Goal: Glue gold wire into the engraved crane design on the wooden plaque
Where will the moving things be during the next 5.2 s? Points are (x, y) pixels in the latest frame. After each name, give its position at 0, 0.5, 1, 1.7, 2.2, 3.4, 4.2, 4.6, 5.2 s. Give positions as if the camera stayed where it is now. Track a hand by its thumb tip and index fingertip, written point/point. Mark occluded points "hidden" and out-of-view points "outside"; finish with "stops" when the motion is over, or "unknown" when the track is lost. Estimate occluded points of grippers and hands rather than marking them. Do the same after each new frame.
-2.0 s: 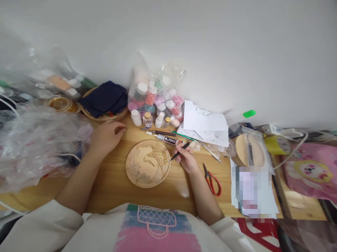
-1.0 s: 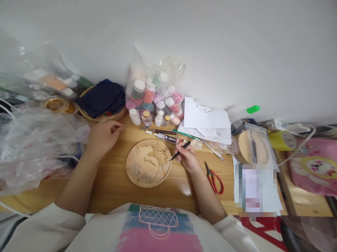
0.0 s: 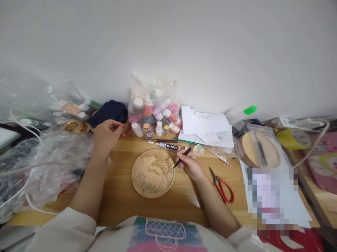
black tweezers: (182, 158) (182, 158) (181, 159) (181, 159) (184, 159) (193, 154) (190, 155) stops
short piece of gold wire: hidden hidden hidden hidden (168, 162) (175, 160) stops
left hand: (122, 126)/(122, 126) (125, 126)/(126, 126) (124, 130)/(125, 130) (120, 141)/(125, 137) (165, 165)/(167, 156) (173, 162)/(169, 166) (175, 157)/(174, 164) (175, 158)/(173, 164) (175, 160)/(174, 165)
right hand: (177, 153)/(177, 160) (178, 153)/(177, 160) (177, 153)/(178, 160) (177, 156)/(177, 160) (179, 158)/(178, 158) (192, 148)/(186, 154) (186, 153)/(184, 155) (185, 155)/(184, 160) (181, 160)/(179, 157)

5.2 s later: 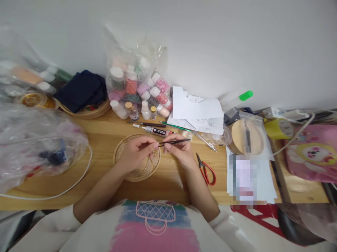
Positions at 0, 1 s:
short piece of gold wire: (161, 146) (98, 62)

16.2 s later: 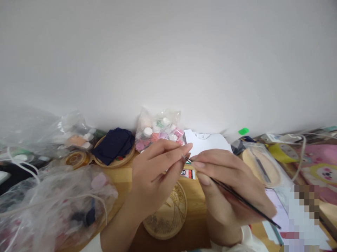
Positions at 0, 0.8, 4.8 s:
black tweezers: (232, 192) (232, 189) (241, 187)
short piece of gold wire: (185, 158) (185, 157) (193, 160)
left hand: (180, 154)/(203, 147) (180, 154)/(199, 148) (187, 160)/(199, 154)
right hand: (200, 171)/(191, 165) (202, 168)/(192, 166) (214, 168)/(205, 171)

